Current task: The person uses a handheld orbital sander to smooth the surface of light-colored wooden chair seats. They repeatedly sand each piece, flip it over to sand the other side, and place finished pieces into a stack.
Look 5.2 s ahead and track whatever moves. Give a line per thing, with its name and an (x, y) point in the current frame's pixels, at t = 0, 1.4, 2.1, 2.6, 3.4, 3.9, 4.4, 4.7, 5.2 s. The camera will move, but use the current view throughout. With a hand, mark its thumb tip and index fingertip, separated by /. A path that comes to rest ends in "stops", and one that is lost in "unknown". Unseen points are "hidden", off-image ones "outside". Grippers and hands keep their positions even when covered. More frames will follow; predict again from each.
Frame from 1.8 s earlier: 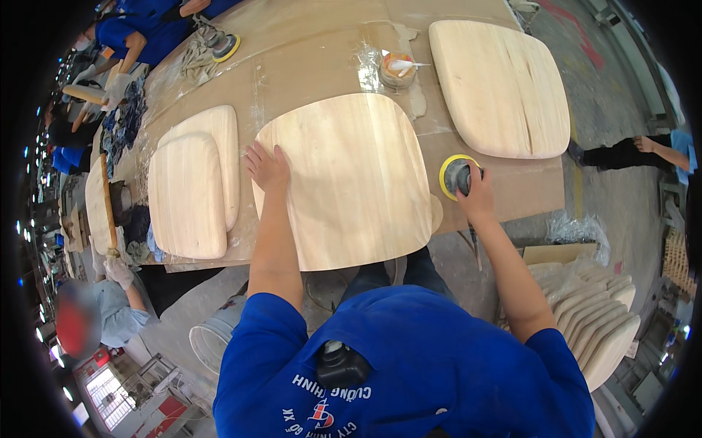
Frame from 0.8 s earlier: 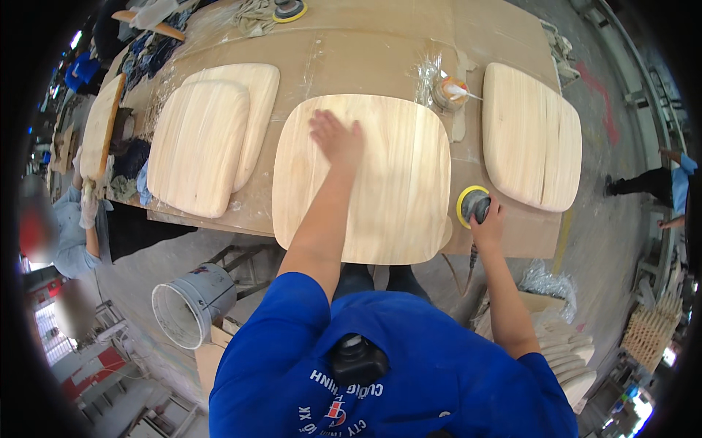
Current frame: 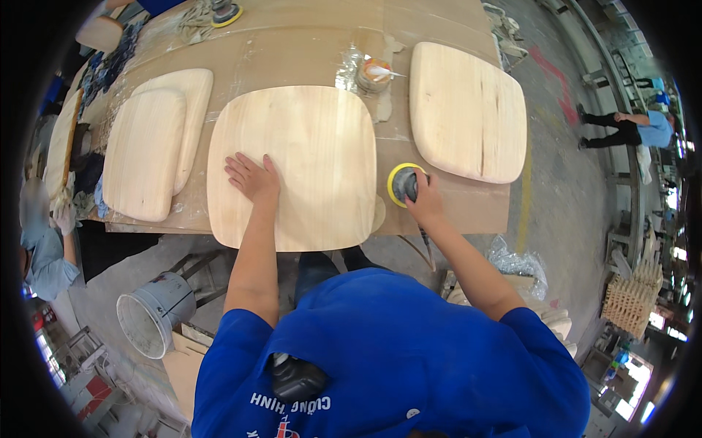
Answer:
orbital sander with yellow pad: (407, 184) (344, 166) (247, 124) (253, 126) (255, 192) (263, 149) (261, 152) (261, 179) (233, 163)
left hand: (265, 158)/(235, 155) (291, 192)/(266, 173) (252, 222)/(221, 211) (254, 223)/(222, 212) (120, 408)/(130, 412) (127, 420)/(133, 427) (125, 428)/(126, 437) (123, 432)/outside (94, 383)/(105, 379)
right hand: (407, 198)/(417, 169) (357, 174)/(341, 143) (252, 131)/(237, 106) (260, 134)/(246, 110) (268, 192)/(246, 171) (271, 154)/(254, 130) (271, 158)/(255, 134) (274, 184)/(254, 165) (244, 168)/(225, 153)

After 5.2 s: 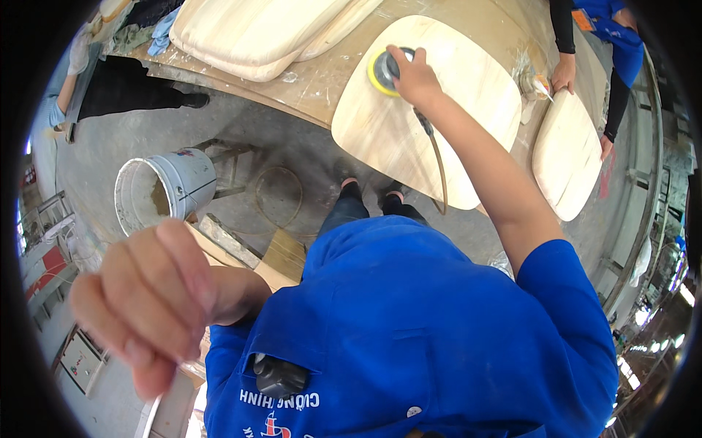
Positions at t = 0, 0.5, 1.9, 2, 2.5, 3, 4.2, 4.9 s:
light wooden chair seat: (429, 109) (429, 109) (434, 111) (435, 111) (436, 110) (437, 109) (438, 131) (566, 168)
orbital sander with yellow pad: (388, 70) (368, 150) (482, 143) (480, 124) (481, 166) (527, 197) (533, 202) (533, 202)
left hand: (132, 390)/(153, 359) (262, 112)/(276, 127) (334, 140)/(315, 106) (334, 140)/(314, 107) (335, 138)/(317, 105) (335, 135)/(329, 106) (337, 119)/(338, 120) (490, 139)/(479, 124)
right hand: (398, 82)/(385, 55) (363, 168)/(336, 155) (459, 148)/(454, 120) (456, 132)/(450, 103) (459, 172)/(459, 142) (507, 191)/(528, 178) (480, 189)/(476, 186) (536, 221)/(537, 217)

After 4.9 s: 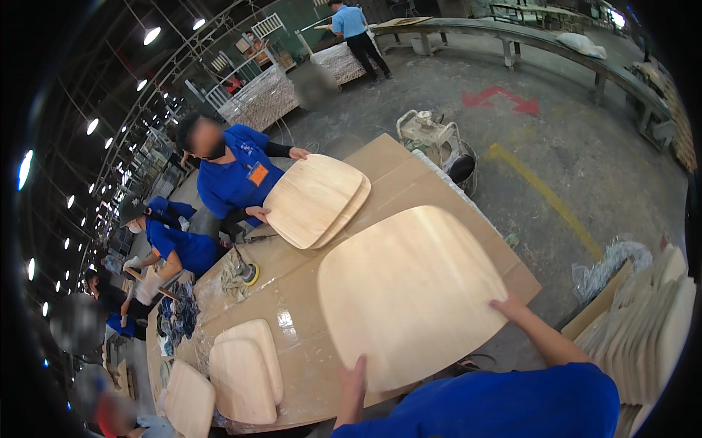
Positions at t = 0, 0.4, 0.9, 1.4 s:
light wooden chair seat: (410, 293) (467, 266) (405, 256) (405, 256)
left hand: (363, 357)/(358, 352) (428, 305)/(425, 306) (407, 304)/(399, 298) outside
right hand: (488, 304)/(491, 294) (537, 270)/(538, 267) (474, 227)/(474, 219) (358, 417)/(347, 416)

